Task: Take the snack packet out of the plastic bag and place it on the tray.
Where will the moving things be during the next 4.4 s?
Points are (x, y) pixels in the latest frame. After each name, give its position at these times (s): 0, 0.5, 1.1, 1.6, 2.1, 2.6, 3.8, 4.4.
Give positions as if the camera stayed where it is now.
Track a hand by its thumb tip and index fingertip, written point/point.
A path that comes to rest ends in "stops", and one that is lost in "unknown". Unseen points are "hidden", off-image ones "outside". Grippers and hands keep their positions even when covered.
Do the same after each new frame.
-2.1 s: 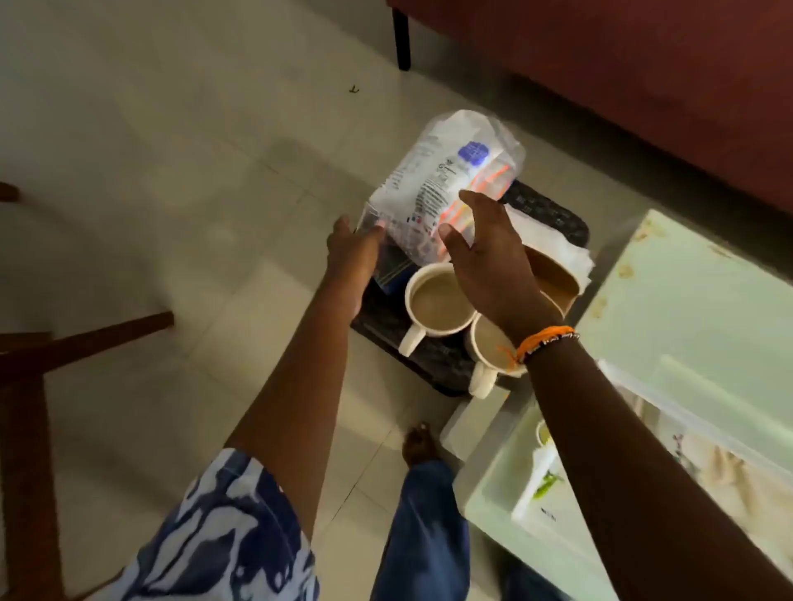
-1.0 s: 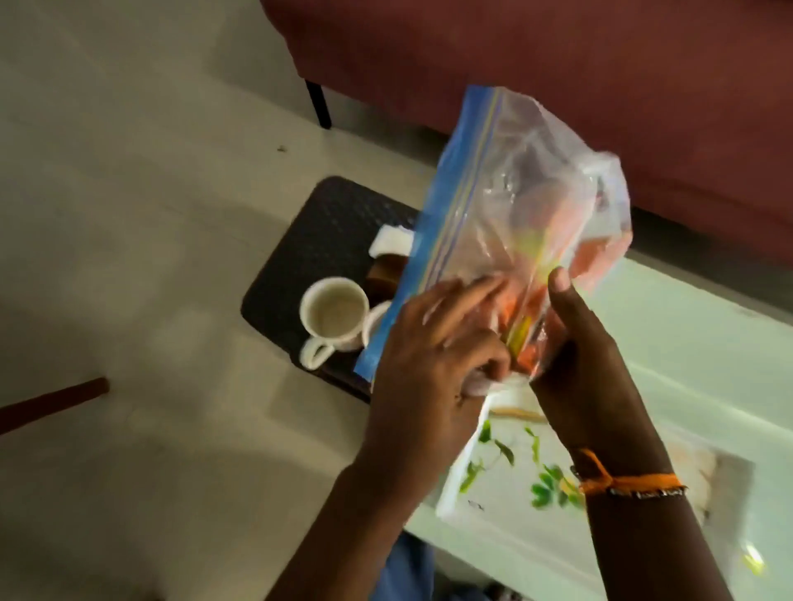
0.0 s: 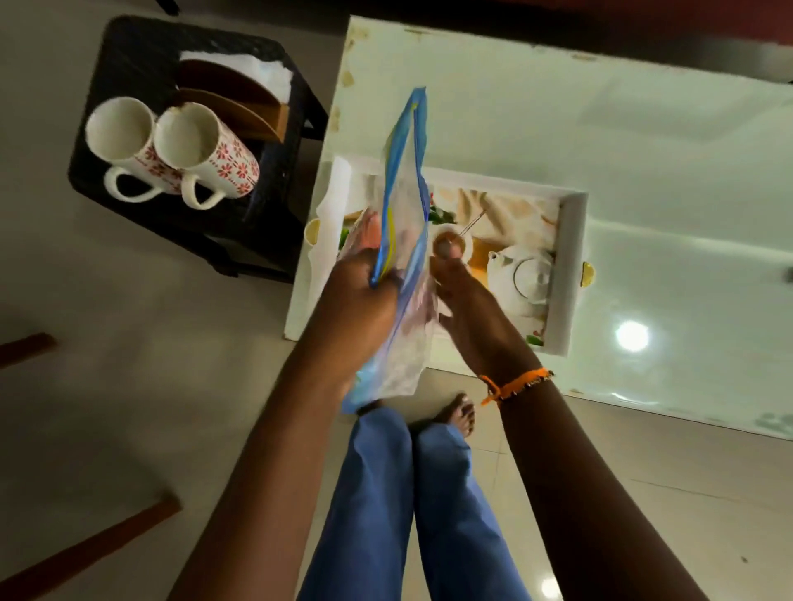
clear zip bag with blue seal: (403, 254) (426, 253) (436, 273) (461, 261) (508, 283) (508, 276) (363, 324) (307, 319)
orange Kurkure snack packet: hidden hidden hidden (534, 260) (643, 246) (598, 227) (570, 250) (570, 250)
orange Kurkure snack packet: hidden hidden hidden hidden hidden hidden (354, 313) (398, 289)
left hand: (399, 268)/(412, 250) (336, 262)/(346, 243) (355, 282)/(339, 239) (451, 282)/(439, 214) (503, 284)/(499, 219) (495, 278)/(484, 216) (283, 322)/(261, 261) (329, 313)/(307, 254)
right hand: (443, 252)/(410, 252) (537, 276)/(543, 233) (352, 284)/(352, 304) (567, 303)/(552, 231) (642, 284)/(667, 247) (563, 276)/(580, 242) (320, 292)/(315, 279) (380, 317)/(412, 278)

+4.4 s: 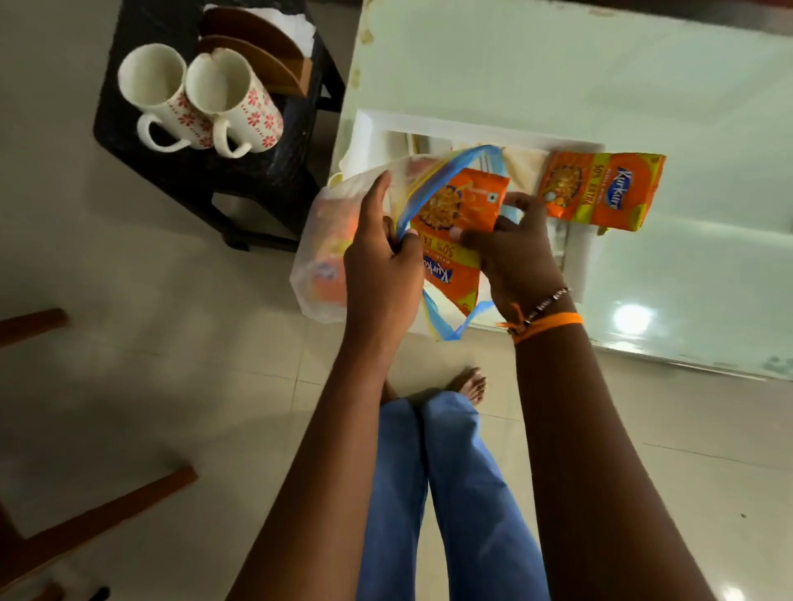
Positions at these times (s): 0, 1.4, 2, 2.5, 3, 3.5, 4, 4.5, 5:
clear zip bag with blue seal: (384, 235) (498, 259) (473, 245) (452, 233) (502, 241) (500, 241) (504, 244) (452, 249) (370, 231)
orange Kurkure snack packet: (452, 233) (628, 266) (621, 269) stops
orange Kurkure snack packet: hidden hidden hidden (496, 265) (687, 218) (549, 150) (553, 160) stops
orange Kurkure snack packet: hidden hidden hidden hidden (461, 223) (462, 219) (424, 247) (393, 269) (446, 244)
left hand: (406, 229)/(389, 172) (482, 256)/(472, 199) unknown
right hand: (451, 241)/(483, 204) (612, 297)/(617, 267) unknown

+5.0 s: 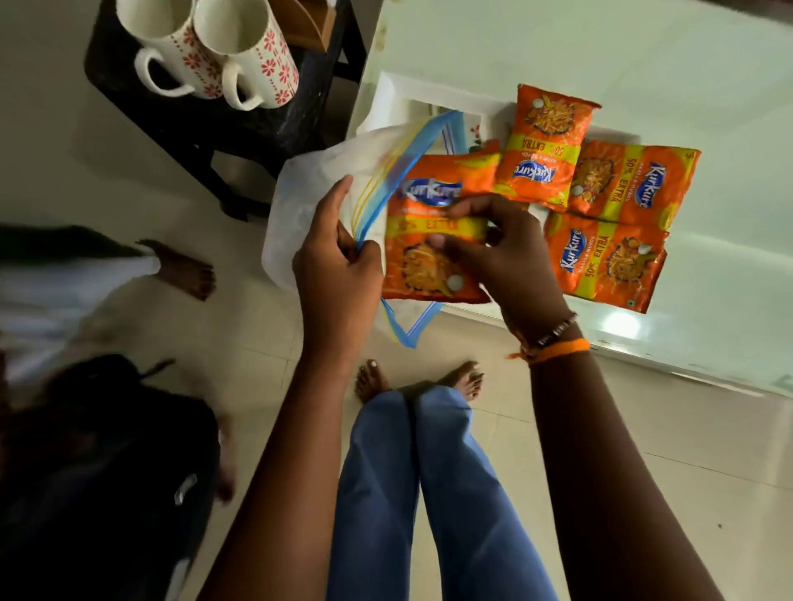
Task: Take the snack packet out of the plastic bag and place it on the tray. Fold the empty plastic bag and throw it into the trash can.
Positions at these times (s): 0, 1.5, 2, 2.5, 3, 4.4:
clear zip bag with blue seal: (353, 211) (444, 231) (444, 309) (472, 302) (539, 294) outside
orange Kurkure snack packet: (436, 228) (513, 241) stops
left hand: (362, 244)/(349, 177) (380, 215)/(317, 173) (378, 255)/(382, 264) (392, 253)/(404, 228) (456, 243)/(459, 203) outside
right hand: (428, 238)/(447, 216) (526, 260)/(518, 260) (521, 291)/(539, 266) (549, 308)/(567, 258) (614, 348)/(630, 364) outside

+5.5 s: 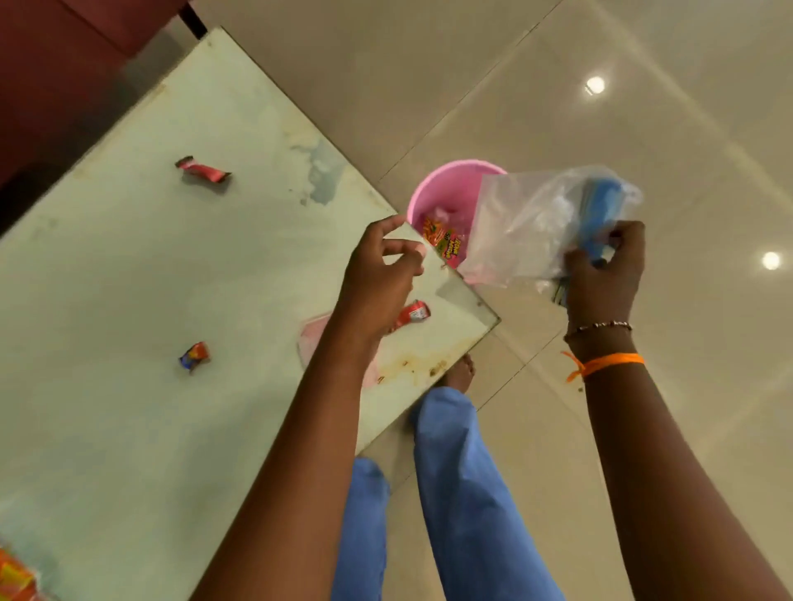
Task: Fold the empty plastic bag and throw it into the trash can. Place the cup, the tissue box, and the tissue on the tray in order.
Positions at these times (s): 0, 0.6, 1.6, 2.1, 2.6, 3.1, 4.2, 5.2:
clear zip bag with blue seal: (545, 226) (457, 201) hidden hidden hidden hidden hidden hidden
left hand: (417, 246)/(410, 215) (416, 208)/(424, 190) outside outside outside outside outside outside
right hand: (574, 251)/(591, 230) (481, 216)/(472, 210) outside outside outside outside outside outside

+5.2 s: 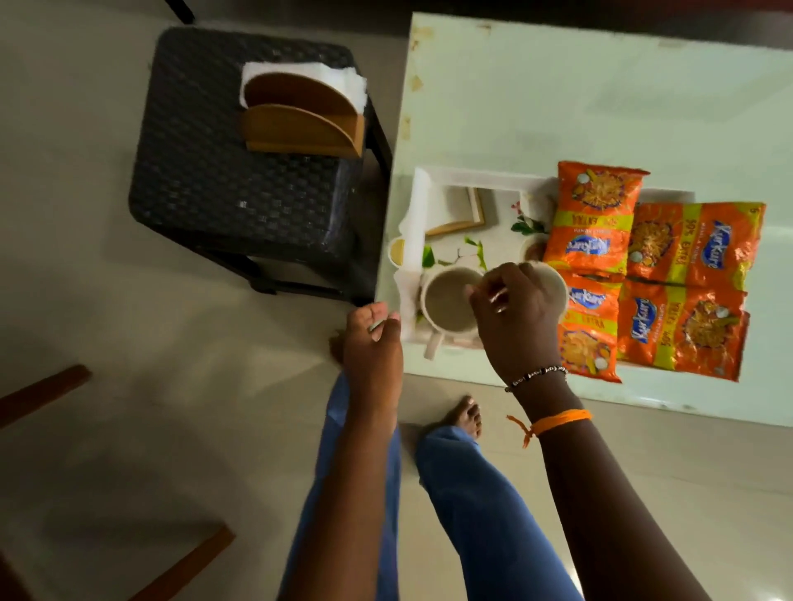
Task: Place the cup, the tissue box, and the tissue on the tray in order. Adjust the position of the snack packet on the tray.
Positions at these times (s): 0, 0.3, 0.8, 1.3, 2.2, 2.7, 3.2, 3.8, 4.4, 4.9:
wooden tissue holder: (302, 118) (302, 118) (294, 117) (363, 151) (479, 213) (358, 116) (358, 116) (358, 116) (494, 234) (499, 242)
folded white tissues: (307, 76) (307, 76) (307, 76) (307, 76) (307, 76) (307, 76) (304, 87) (452, 200) (506, 237) (500, 240)
left hand: (393, 311)/(386, 298) (306, 225)/(307, 208) (251, 141)/(250, 124) (313, 179)/(308, 156) (426, 246)/(438, 238) (295, 154)/(305, 138) (267, 136)/(268, 137) (399, 218)/(401, 193) (436, 238)/(441, 209) (470, 248)/(478, 204)
right hand: (474, 285)/(483, 288) (354, 180)/(349, 183) (317, 131)/(325, 88) (412, 167)/(415, 134) (520, 260)/(520, 221) (348, 133)/(357, 120) (327, 84)/(346, 97) (489, 204)/(502, 182) (571, 261)/(578, 236) (561, 254)/(572, 235)

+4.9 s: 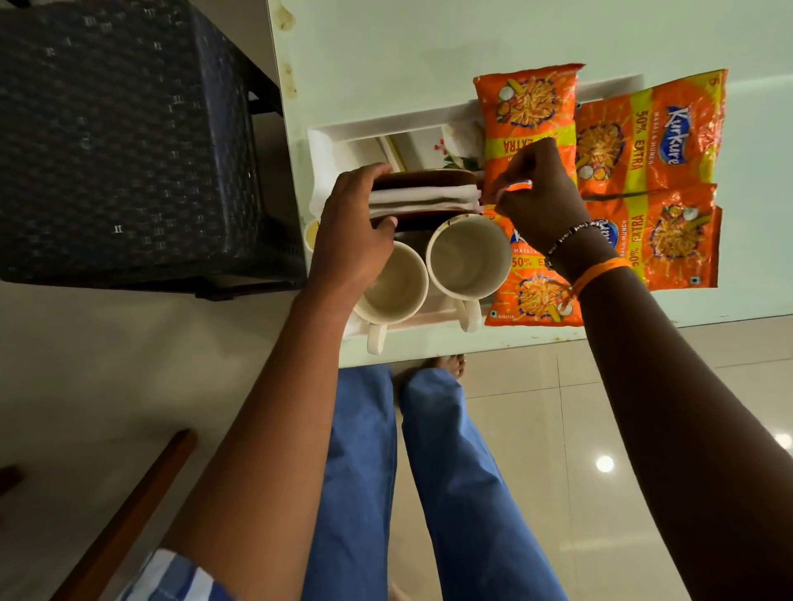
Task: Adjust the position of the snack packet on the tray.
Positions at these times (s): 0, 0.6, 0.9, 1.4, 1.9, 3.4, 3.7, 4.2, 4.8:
orange Kurkure snack packet: (648, 139) (648, 139) (645, 135) (661, 122) (650, 129) stops
orange Kurkure snack packet: (650, 238) (650, 238) (650, 238) (650, 238) (654, 234) (661, 223) stops
orange Kurkure snack packet: (533, 273) (533, 273) (533, 273) (530, 264) (516, 264) (545, 252) stops
white printed serving tray: (486, 208) (486, 208) (486, 208) (486, 208) (486, 208) (485, 210) (545, 177) (732, 48) (736, 39)
left hand: (392, 215)/(387, 159) (413, 205)/(402, 144) (582, 300)/(610, 270) (573, 333)/(602, 272) (571, 336)/(586, 265) (360, 322)/(358, 306) (397, 292)/(400, 292) (553, 183)/(554, 165) (568, 176)/(558, 162)
right hand: (499, 195)/(508, 169) (540, 189)/(573, 136) (617, 180)/(621, 133) (619, 161)/(600, 130) (606, 246)/(600, 211) (629, 295)/(643, 278) (683, 277)/(703, 256) outside outside

